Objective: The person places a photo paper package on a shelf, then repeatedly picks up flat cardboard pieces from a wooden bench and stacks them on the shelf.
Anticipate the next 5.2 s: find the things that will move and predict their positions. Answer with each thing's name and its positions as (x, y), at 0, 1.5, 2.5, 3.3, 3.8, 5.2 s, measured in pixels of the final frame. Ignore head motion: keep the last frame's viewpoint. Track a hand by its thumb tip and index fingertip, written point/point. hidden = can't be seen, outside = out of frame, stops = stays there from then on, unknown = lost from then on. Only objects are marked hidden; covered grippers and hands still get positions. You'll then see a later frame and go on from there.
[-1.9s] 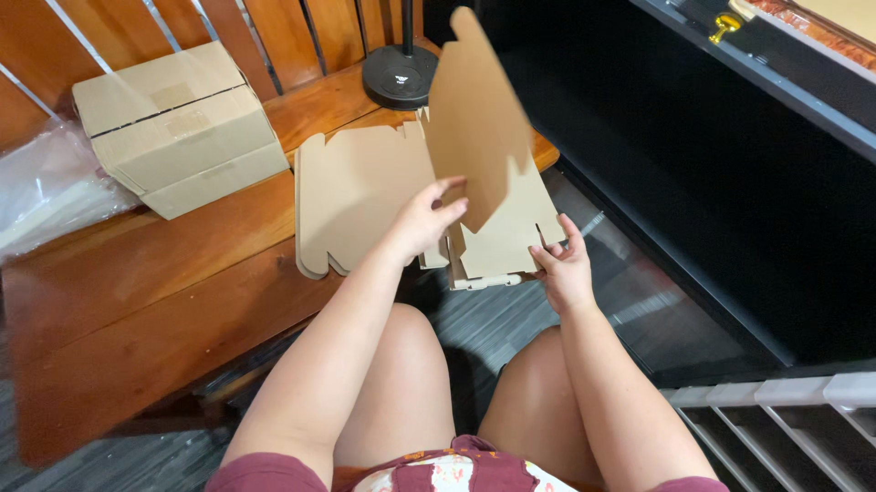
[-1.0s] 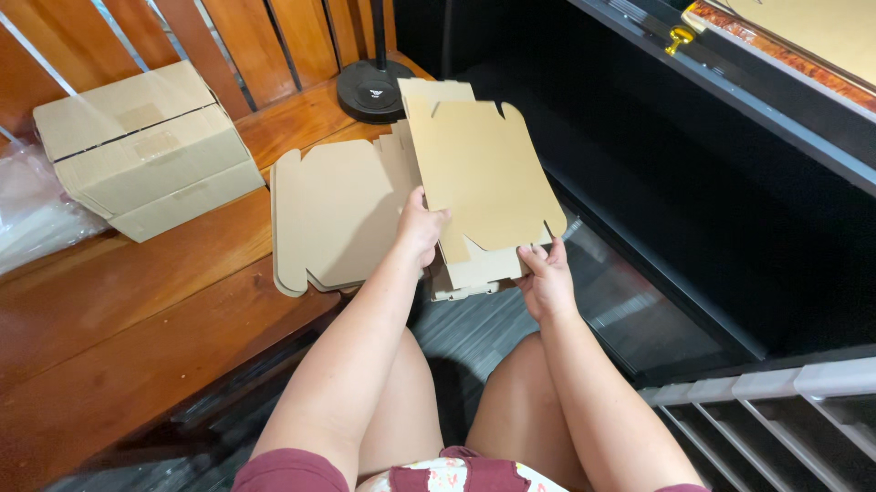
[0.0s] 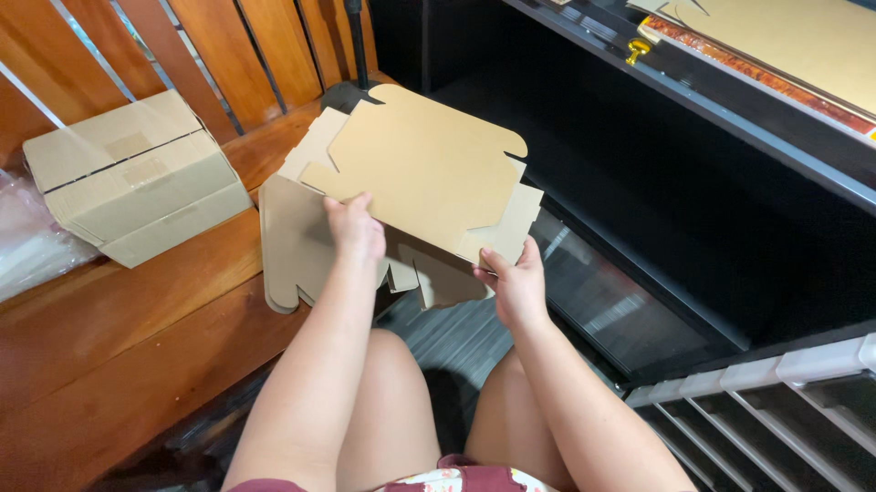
flat die-cut cardboard box blank: (418, 175) outside outside (875, 51) stops
flat die-cut cardboard box blank: (390, 253) (390, 253) (390, 253) (390, 253) (390, 253) (386, 223)
left hand: (367, 195)/(334, 186) outside (697, 14)/(668, 13) (622, 43)/(576, 4) (339, 227)/(314, 213) (299, 304)/(261, 291)
right hand: (485, 250)/(502, 236) outside outside outside (603, 187)/(608, 175) (498, 265)/(515, 253)

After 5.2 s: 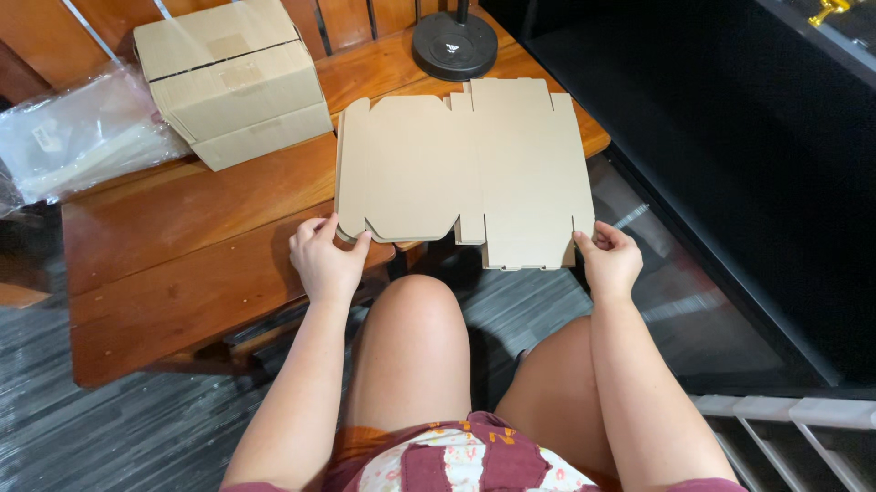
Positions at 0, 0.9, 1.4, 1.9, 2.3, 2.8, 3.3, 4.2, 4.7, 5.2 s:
flat die-cut cardboard box blank: (463, 171) (467, 172) (470, 168) (478, 167) (478, 161) (503, 157) (562, 148) (569, 159) (552, 185) (556, 175)
left hand: (368, 237)/(334, 217) (366, 227)/(334, 210) (351, 203)/(332, 195) (338, 204)/(334, 197) (364, 192)/(325, 179) (438, 142)/(409, 119) (507, 202)/(493, 192) (497, 199)/(484, 178) (453, 199)/(461, 172) (348, 123)/(426, 157)
right hand: (575, 237)/(597, 227) (571, 241)/(599, 229) (590, 230)/(602, 219) (599, 227)/(606, 214) (578, 231)/(606, 215) (579, 228)/(608, 207) (651, 221)/(612, 204) (629, 211)/(597, 208) (604, 205)/(609, 188) (609, 206)/(619, 185)

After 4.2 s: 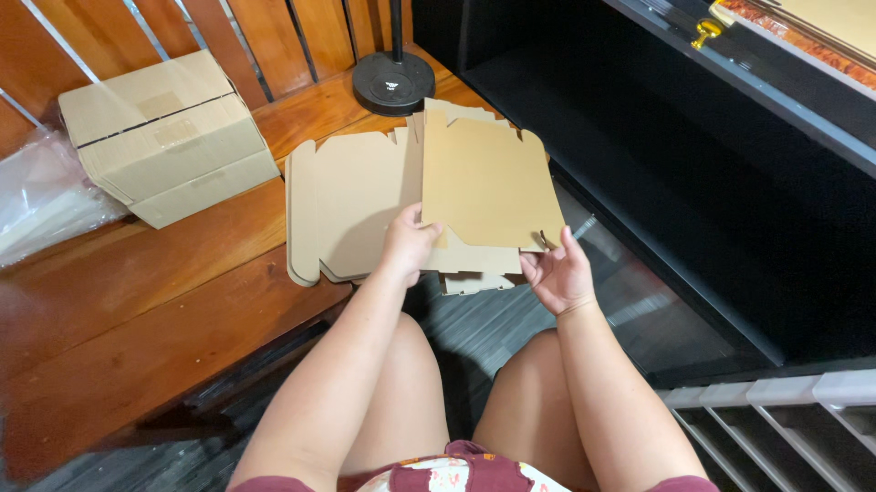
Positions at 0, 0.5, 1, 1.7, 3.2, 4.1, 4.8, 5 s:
flat die-cut cardboard box blank: (486, 189) (465, 216) (457, 209) (468, 181) (858, 25) outside outside outside
left hand: (443, 225)/(430, 206) (397, 231)/(404, 204) (281, 170)/(363, 195) (400, 227)/(364, 201) (657, 74)/outside outside outside (814, 4)/outside
right hand: (566, 224)/(538, 224) (542, 222)/(544, 205) (547, 222)/(553, 201) (537, 217)/(554, 206) outside outside outside outside

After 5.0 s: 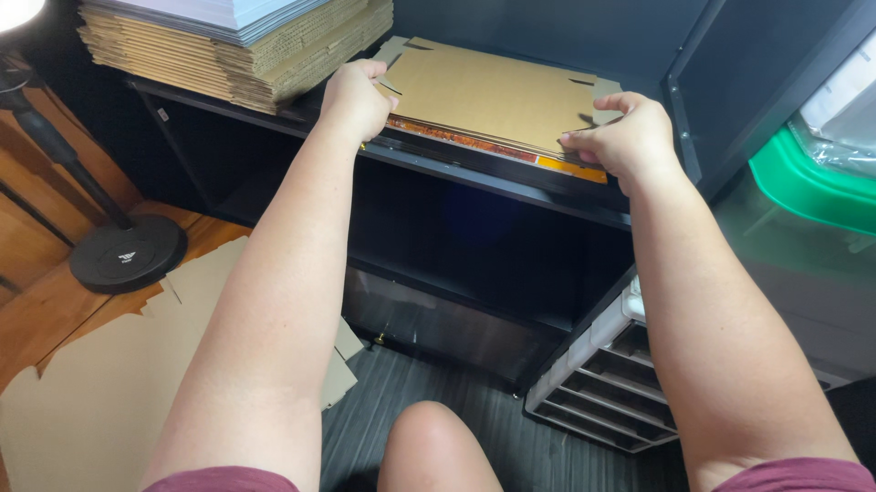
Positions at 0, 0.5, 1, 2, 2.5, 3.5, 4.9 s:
flat die-cut cardboard box blank: (490, 96) (491, 97) (491, 97) (343, 140) stops
flat die-cut cardboard box blank: (151, 366) (151, 366) (151, 366) (151, 366) (106, 437) (36, 461) (37, 466)
left hand: (390, 103)/(381, 64) (394, 102)/(384, 88) (381, 83)/(379, 75) outside outside outside outside
right hand: (558, 138)/(594, 106) (560, 140)/(587, 115) (575, 113)/(596, 103) (339, 324)/(343, 310) (331, 355)/(341, 337) (318, 364)/(337, 344) (326, 362)/(343, 333)

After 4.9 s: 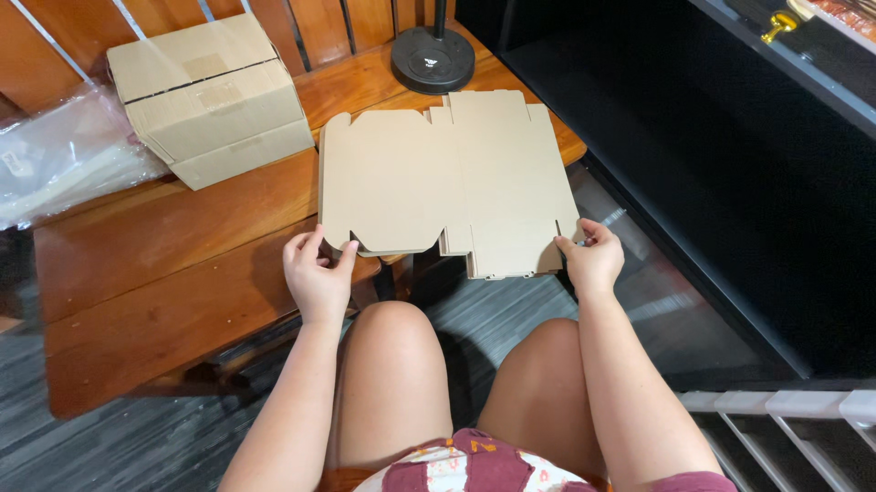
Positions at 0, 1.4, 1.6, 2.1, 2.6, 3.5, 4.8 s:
flat die-cut cardboard box blank: (449, 184) (461, 177) (489, 181) (529, 162) (521, 177) (492, 128) outside
left hand: (351, 245)/(316, 226) (388, 173)/(396, 165) (466, 176)/(457, 164) (489, 201)/(477, 192) (497, 186)/(481, 182) (444, 123)/(419, 114) outside
right hand: (557, 244)/(583, 228) (558, 231)/(592, 222) (549, 234)/(591, 224) (553, 236)/(566, 222) (559, 239)/(573, 218) (560, 215)/(584, 204) outside

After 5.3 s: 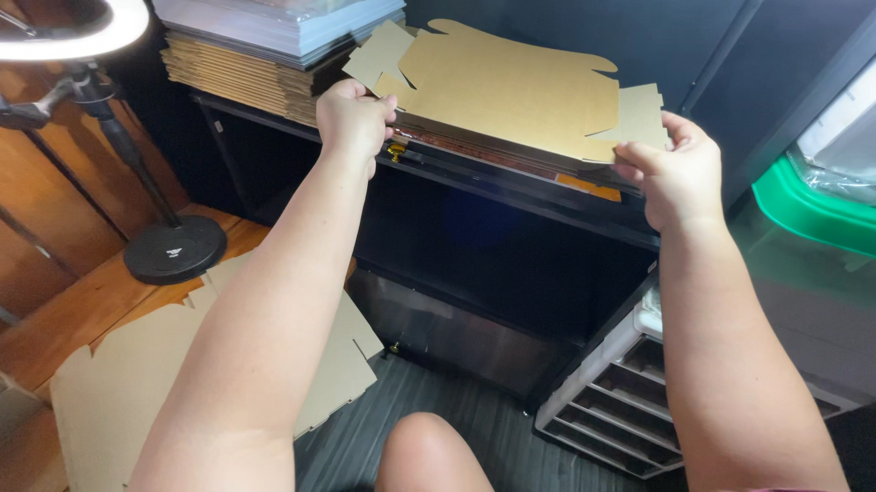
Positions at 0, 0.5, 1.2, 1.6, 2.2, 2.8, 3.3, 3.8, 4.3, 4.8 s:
flat die-cut cardboard box blank: (506, 93) (512, 105) (515, 118) (499, 127) (499, 127) (499, 127) hidden hidden hidden hidden
flat die-cut cardboard box blank: (171, 355) (171, 355) (171, 355) (171, 355) (171, 355) (171, 355) outside outside outside (26, 486)
left hand: (393, 99)/(382, 92) (408, 110)/(399, 108) (416, 120)/(401, 125) (406, 111)/(335, 104) (213, 347)/(175, 334) outside outside outside outside outside
right hand: (619, 145)/(635, 111) (612, 151)/(622, 137) (617, 159)/(621, 149) (614, 157)/(638, 140) (379, 288)/(374, 280) (355, 350)/(367, 332) (356, 355)/(369, 339) (352, 358)/(366, 336) (355, 345)/(364, 329) (349, 356)/(370, 324)

